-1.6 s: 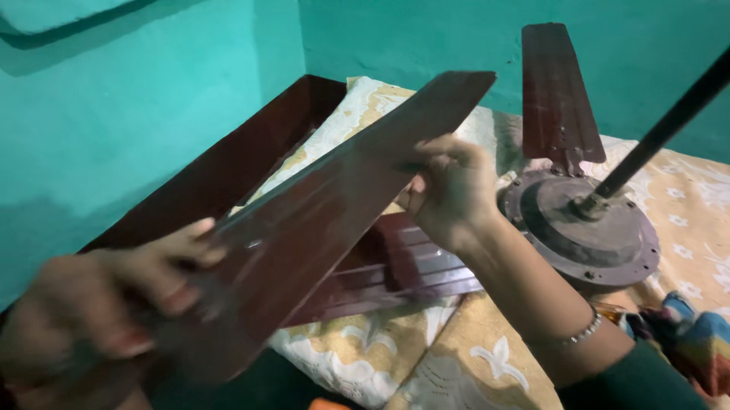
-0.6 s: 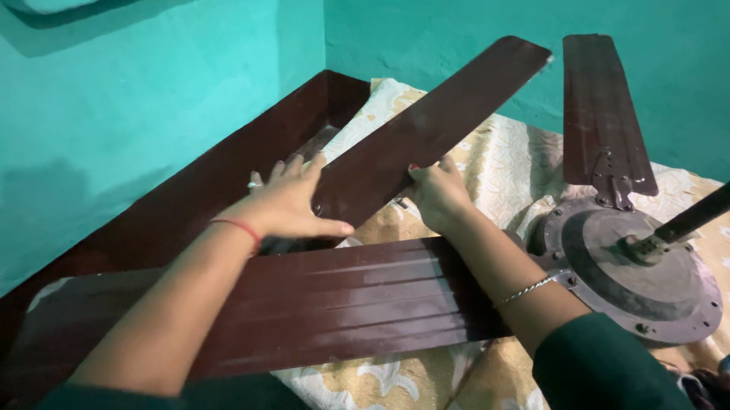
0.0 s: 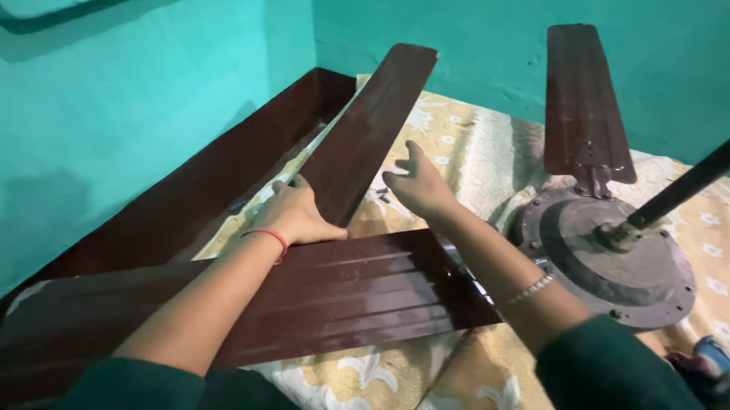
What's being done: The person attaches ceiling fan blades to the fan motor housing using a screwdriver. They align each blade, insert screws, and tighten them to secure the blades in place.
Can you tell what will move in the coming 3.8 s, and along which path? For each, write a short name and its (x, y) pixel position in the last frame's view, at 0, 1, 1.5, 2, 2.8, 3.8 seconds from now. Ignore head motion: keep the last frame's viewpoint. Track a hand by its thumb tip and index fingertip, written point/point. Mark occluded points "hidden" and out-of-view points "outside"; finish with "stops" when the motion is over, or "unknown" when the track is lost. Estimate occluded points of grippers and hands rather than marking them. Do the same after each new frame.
detached brown fan blade: (359, 142) (372, 206) stops
ceiling fan motor with downrod and two blades: (607, 256) (607, 256) (607, 256) (607, 256) (588, 237) (593, 238)
multicolored striped cloth: (701, 364) (695, 396) (579, 329) (460, 134) (453, 168) (453, 168)
small dark screws: (383, 195) (383, 195) (383, 195) hidden hidden (401, 177)
left hand: (343, 241)/(290, 177) (532, 279)/(522, 250) (596, 369)/(587, 275) (447, 163)/(428, 110) (368, 195)/(379, 192) (394, 194)/(397, 186)
right hand: (388, 177)/(402, 146) (688, 407)/(708, 355) (601, 344)/(621, 277) (618, 221)/(639, 192) (613, 217)/(612, 205) (612, 220)/(613, 203)

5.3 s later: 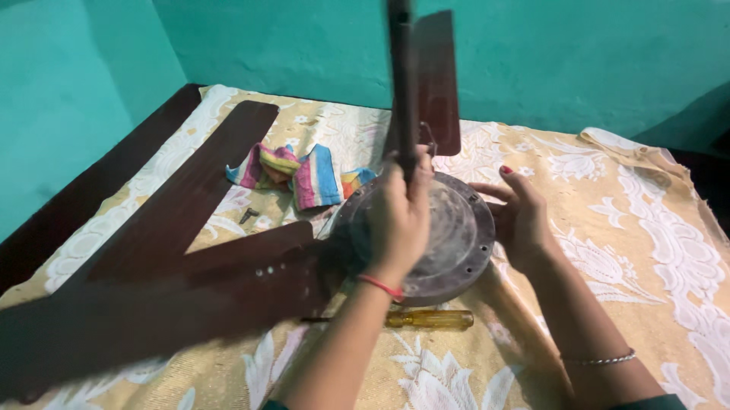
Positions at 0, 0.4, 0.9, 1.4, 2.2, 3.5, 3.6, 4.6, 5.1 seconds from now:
ceiling fan motor with downrod and two blades: (428, 237) (416, 239) (411, 236) (405, 235) (407, 242) (400, 249) (399, 248) (393, 244) (385, 246)
left hand: (426, 163)/(426, 157) (443, 172)/(439, 180) (443, 171)/(436, 175) (445, 167)/(429, 165) (436, 166)/(423, 176) (430, 172)/(423, 178) (431, 173)/(422, 179) (424, 180)/(416, 182) (416, 185)/(402, 174)
right hand: (507, 170)/(466, 188) (478, 203)/(465, 219) (562, 171)/(523, 191) (567, 175)/(561, 170) (618, 238)/(612, 241) (545, 344)/(534, 314) (545, 342)/(542, 260) (528, 354)/(525, 241) (491, 351)/(508, 237)

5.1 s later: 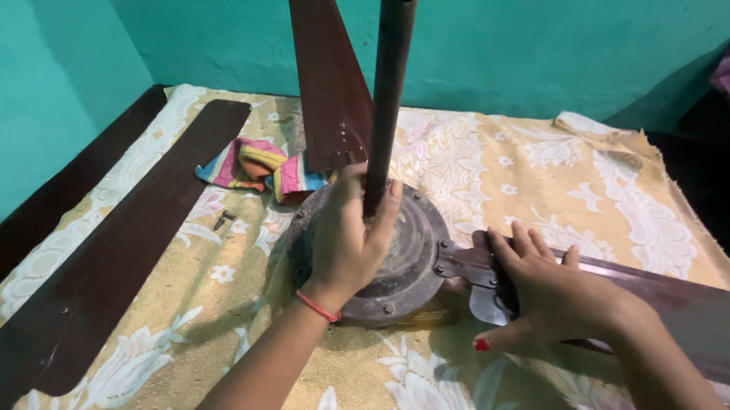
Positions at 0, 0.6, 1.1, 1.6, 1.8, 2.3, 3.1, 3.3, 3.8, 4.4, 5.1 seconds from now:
yellow-handled screwdriver: (405, 320) (405, 320) (405, 320) (405, 320) (403, 322) (400, 328) (393, 337) (408, 327) (504, 264) (429, 268) (456, 274)
left hand: (397, 188)/(382, 176) (359, 174)/(365, 165) (408, 210)/(396, 182) (400, 216)/(386, 176) (405, 215)/(387, 178) (403, 211)/(385, 178) (411, 212)/(380, 170) (407, 204)/(356, 155) (495, 294)/(495, 244) (455, 258)/(444, 252) (474, 238)/(487, 172)
right hand: (486, 351)/(499, 231) (426, 315)/(463, 225) (424, 317)/(462, 224) (421, 317)/(445, 231) (423, 317)/(448, 242) (417, 353)/(437, 320) (428, 351)/(421, 328) (439, 331)/(439, 311) (536, 248)/(545, 213) (470, 275)/(474, 238) (485, 338)/(473, 227)

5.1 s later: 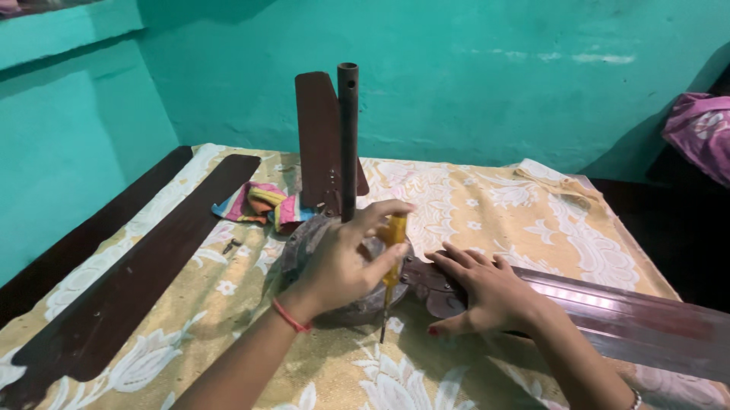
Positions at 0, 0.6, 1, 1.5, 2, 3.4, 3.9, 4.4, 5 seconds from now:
yellow-handled screwdriver: (392, 268) (407, 175) (427, 181) (414, 188) stops
left hand: (408, 243)/(410, 194) (432, 169)/(414, 118) (436, 175)/(434, 120) (428, 191)/(419, 129) (429, 190)/(423, 127) (431, 192)/(427, 131) stops

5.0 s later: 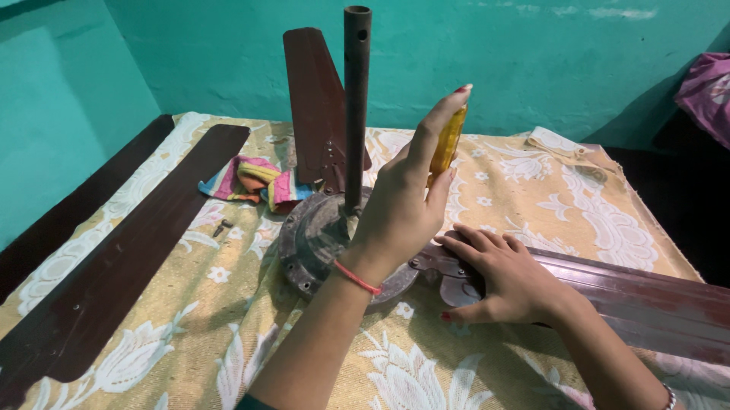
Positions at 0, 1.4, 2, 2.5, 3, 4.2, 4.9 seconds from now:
yellow-handled screwdriver: (441, 162) (434, 155) (440, 159) (444, 160) (445, 162) (428, 173) (429, 175)
left hand: (455, 170)/(457, 96) (451, 159)/(448, 89) (454, 166)/(457, 95) (459, 168)/(461, 94) (459, 168)/(461, 102) (460, 128)/(422, 133) (448, 134)/(446, 114)
right hand: (452, 322)/(441, 233) (450, 323)/(440, 233) (450, 324)/(440, 233) (451, 324)/(441, 233) (451, 323)/(441, 234) (475, 333)/(448, 233) (472, 335)/(443, 236)

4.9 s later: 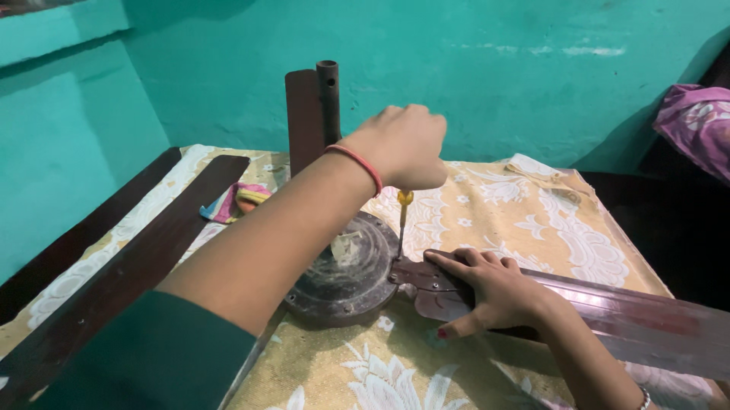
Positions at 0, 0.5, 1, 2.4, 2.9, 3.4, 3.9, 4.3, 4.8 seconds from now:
yellow-handled screwdriver: (405, 196) (426, 196) (424, 191) (417, 197) (415, 191) (419, 194) (413, 189) stops
left hand: (419, 160)/(418, 143) (461, 161)/(452, 139) (461, 144)/(458, 132) (445, 129)/(445, 132) (445, 128)/(449, 125) (452, 135)/(451, 126) (441, 128)/(437, 120) (430, 126)/(430, 124) (428, 125)/(433, 118)

